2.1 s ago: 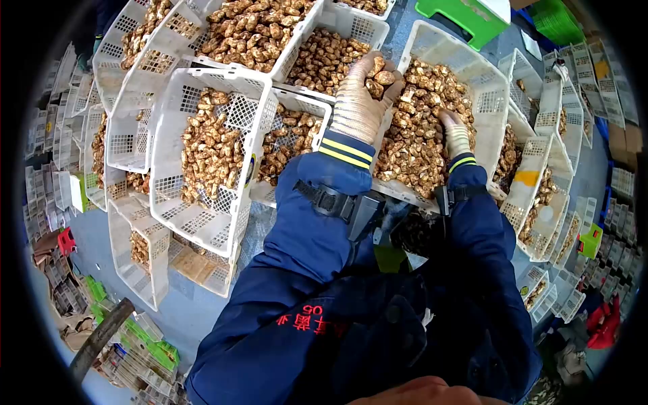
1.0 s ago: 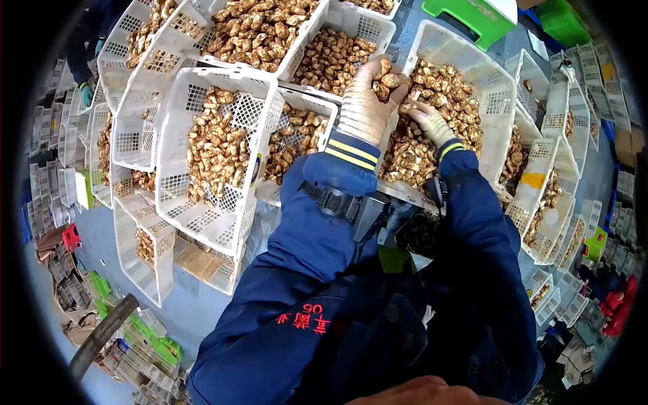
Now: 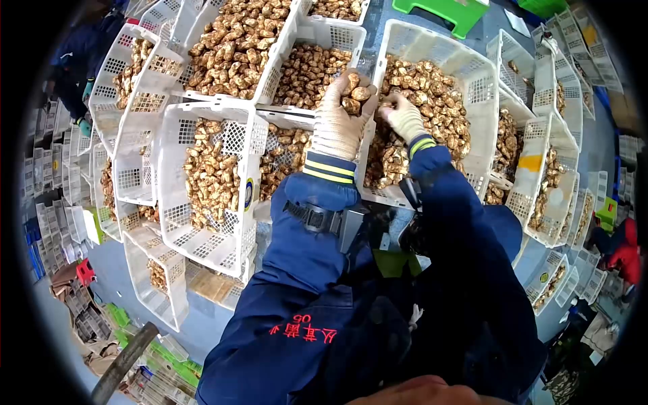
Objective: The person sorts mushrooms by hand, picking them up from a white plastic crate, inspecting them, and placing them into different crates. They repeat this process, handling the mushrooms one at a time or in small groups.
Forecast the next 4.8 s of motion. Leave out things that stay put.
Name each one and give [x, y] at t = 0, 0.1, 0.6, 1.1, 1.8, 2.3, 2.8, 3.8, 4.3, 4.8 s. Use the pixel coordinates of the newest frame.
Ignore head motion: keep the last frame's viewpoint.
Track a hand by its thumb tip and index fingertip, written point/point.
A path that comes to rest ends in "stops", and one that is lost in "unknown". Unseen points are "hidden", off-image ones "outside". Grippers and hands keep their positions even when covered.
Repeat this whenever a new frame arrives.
handful of brown mushrooms: [354, 94] [354, 95] [355, 95] [360, 105] [419, 171] [446, 203] [448, 225] [437, 208] [438, 221] [452, 234]
left hand: [341, 76]/[354, 73] [341, 76]/[354, 74] [342, 76]/[355, 74] [353, 82]/[359, 80] [432, 161]/[436, 133] [453, 194]/[455, 177] [452, 201]/[454, 186] [424, 173]/[443, 182] [440, 204]/[444, 200] [400, 224]/[413, 207]
right hand: [384, 110]/[389, 99] [407, 108]/[402, 101] [458, 124]/[470, 119] [463, 137]/[457, 129] [473, 221]/[457, 202] [472, 229]/[449, 219] [482, 225]/[457, 210] [467, 211]/[459, 189] [454, 227]/[456, 202] [446, 239]/[452, 209]

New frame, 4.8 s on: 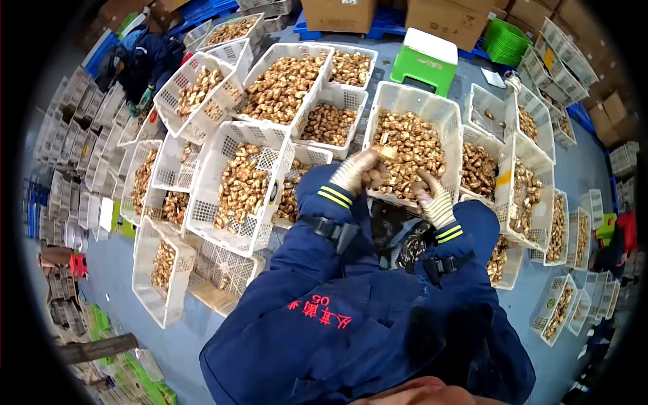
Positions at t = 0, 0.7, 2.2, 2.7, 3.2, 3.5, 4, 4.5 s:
handful of brown mushrooms: [421, 189] [420, 191] [434, 193] [437, 193] [421, 193] [417, 196] [415, 192] [411, 191]
pale brown mushroom: [386, 153] [273, 177] hidden hidden hidden hidden hidden hidden
small brown mushroom: hidden hidden [392, 181] [367, 152] hidden hidden hidden hidden
left hand: [374, 150]/[385, 155] [269, 179]/[270, 180] [387, 174]/[395, 163] [369, 135]/[372, 136] [408, 175]/[421, 181] [409, 176]/[420, 180] [405, 178]/[417, 179] [399, 174]/[415, 179]
right hand: [416, 189]/[418, 173] [417, 186]/[417, 179] [442, 175]/[431, 172] [448, 172]/[435, 171] [460, 177]/[431, 167] [445, 179]/[417, 175] [455, 177]/[426, 167] [443, 176]/[420, 168]

